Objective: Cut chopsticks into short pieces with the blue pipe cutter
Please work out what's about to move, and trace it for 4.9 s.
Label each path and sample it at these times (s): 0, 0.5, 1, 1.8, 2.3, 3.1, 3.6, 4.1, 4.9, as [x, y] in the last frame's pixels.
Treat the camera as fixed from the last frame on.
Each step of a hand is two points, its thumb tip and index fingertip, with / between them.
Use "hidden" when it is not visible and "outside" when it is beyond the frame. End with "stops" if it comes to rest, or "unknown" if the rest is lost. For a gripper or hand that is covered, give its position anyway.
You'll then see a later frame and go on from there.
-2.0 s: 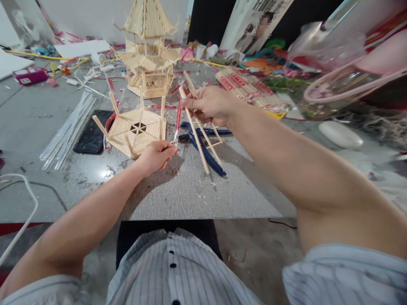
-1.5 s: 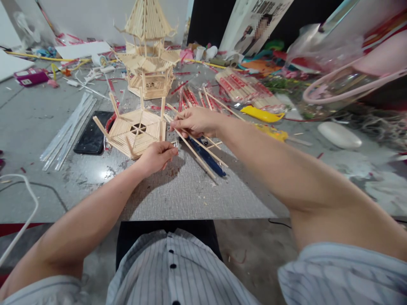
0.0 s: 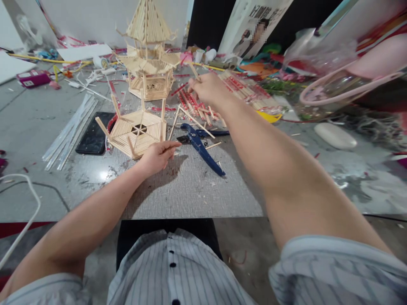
blue pipe cutter: [198, 142] [198, 142] [198, 142] [198, 142] [198, 142] [198, 142] [202, 146] [201, 140] [230, 99]
long wooden chopstick: [198, 80] [200, 92] [205, 137] [199, 125] [177, 112] [182, 100] [185, 84] [195, 88] [194, 78]
left hand: [173, 150]/[180, 146] [176, 148]/[171, 147] [183, 154]/[181, 158] [187, 159]/[184, 162] [182, 149]/[177, 152] [181, 151]/[180, 155] [179, 147]/[177, 152] [178, 147]/[177, 151] [178, 145]/[178, 147]
right hand: [188, 84]/[190, 97] [193, 98]/[198, 105] [219, 109]/[200, 132] [182, 140]/[187, 144] [174, 165]/[175, 131] [179, 158]/[171, 128] [189, 143]/[187, 131] [201, 151]/[206, 150] [226, 133]/[231, 136]

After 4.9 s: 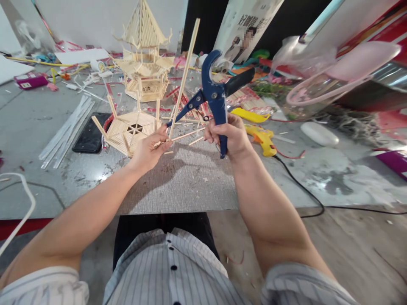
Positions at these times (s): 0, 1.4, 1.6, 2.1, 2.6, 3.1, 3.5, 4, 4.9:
blue pipe cutter: [214, 97] [210, 124] [203, 131] [193, 141] [188, 146] stops
long wooden chopstick: [184, 80] [177, 95] [173, 78] [201, 86] [206, 98] [205, 98] [205, 93] [205, 93] [193, 99]
left hand: [171, 142]/[171, 144] [170, 143]/[167, 148] [166, 138]/[165, 144] [174, 143]/[170, 151] [176, 146]/[170, 153] [175, 146]/[170, 151] stops
right hand: [214, 129]/[218, 132] [210, 140]/[209, 120] [208, 146]/[204, 124] [200, 153]/[193, 134] [198, 156]/[191, 138] [198, 156]/[192, 139] [197, 157]/[191, 139] [197, 157]/[191, 140] [196, 159]/[197, 158]

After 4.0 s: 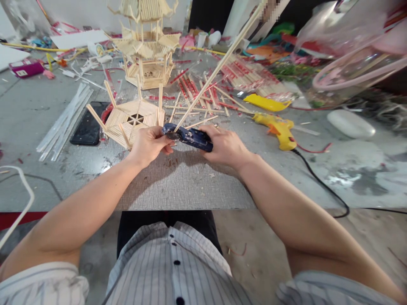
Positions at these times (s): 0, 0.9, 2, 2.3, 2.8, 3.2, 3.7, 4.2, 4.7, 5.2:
blue pipe cutter: [191, 137] [191, 139] [199, 149] [198, 149] [200, 151] [201, 155] stops
long wooden chopstick: [215, 72] [199, 81] [195, 115] [195, 114] [194, 115] [194, 121] stops
right hand: [202, 150]/[196, 131] [201, 152]/[202, 151] [199, 160]/[209, 169] [199, 160]/[209, 169] [196, 163]/[207, 169] [192, 133]/[203, 165] stops

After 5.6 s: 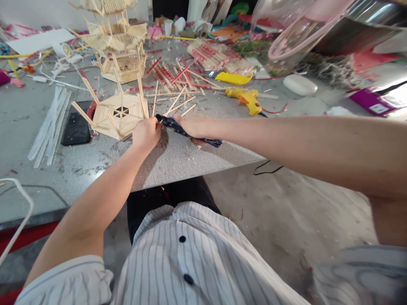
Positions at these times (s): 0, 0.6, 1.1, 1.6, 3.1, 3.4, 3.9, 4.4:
blue pipe cutter: [186, 132] [185, 132] [185, 132] [187, 132] [189, 131] [190, 118] [180, 98] [178, 107]
long wooden chopstick: [176, 102] [176, 103] [176, 101] [176, 100] [178, 99] [182, 83] [201, 28] [199, 51]
left hand: [160, 124]/[160, 130] [161, 124]/[159, 130] [161, 124]/[159, 130] [160, 124]/[158, 131] [162, 121]/[159, 129] [157, 113]/[156, 123] [151, 111]/[153, 114] [160, 121]/[163, 118]
right hand: [174, 116]/[189, 143] [175, 115]/[188, 141] [174, 114]/[189, 143] [172, 111]/[182, 138] [176, 110]/[185, 136] [185, 127]/[189, 130] [186, 116]/[183, 101] [184, 121]/[182, 97]

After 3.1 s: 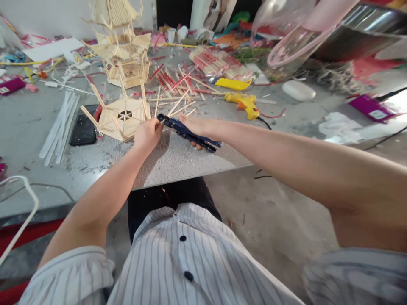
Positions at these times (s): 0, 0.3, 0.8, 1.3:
blue pipe cutter: [188, 134] [188, 122] [180, 103] [178, 111]
long wooden chopstick: [178, 103] [181, 90] [199, 40] [198, 60]
left hand: [162, 124]/[160, 132] [158, 117]/[156, 126] [152, 115]/[154, 118] [161, 124]/[163, 121]
right hand: [175, 114]/[184, 138] [184, 130]/[188, 133] [185, 120]/[182, 105] [184, 124]/[182, 102]

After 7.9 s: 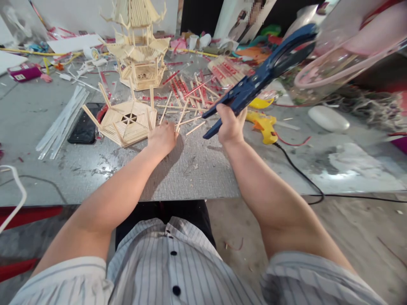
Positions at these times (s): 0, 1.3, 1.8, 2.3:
blue pipe cutter: hidden [221, 88] [232, 91] [214, 95]
long wooden chopstick: [182, 116] [187, 121] [204, 82] [198, 102]
left hand: [176, 134]/[174, 132] [181, 134]/[179, 135] [179, 117]/[180, 125] [186, 123]/[183, 129]

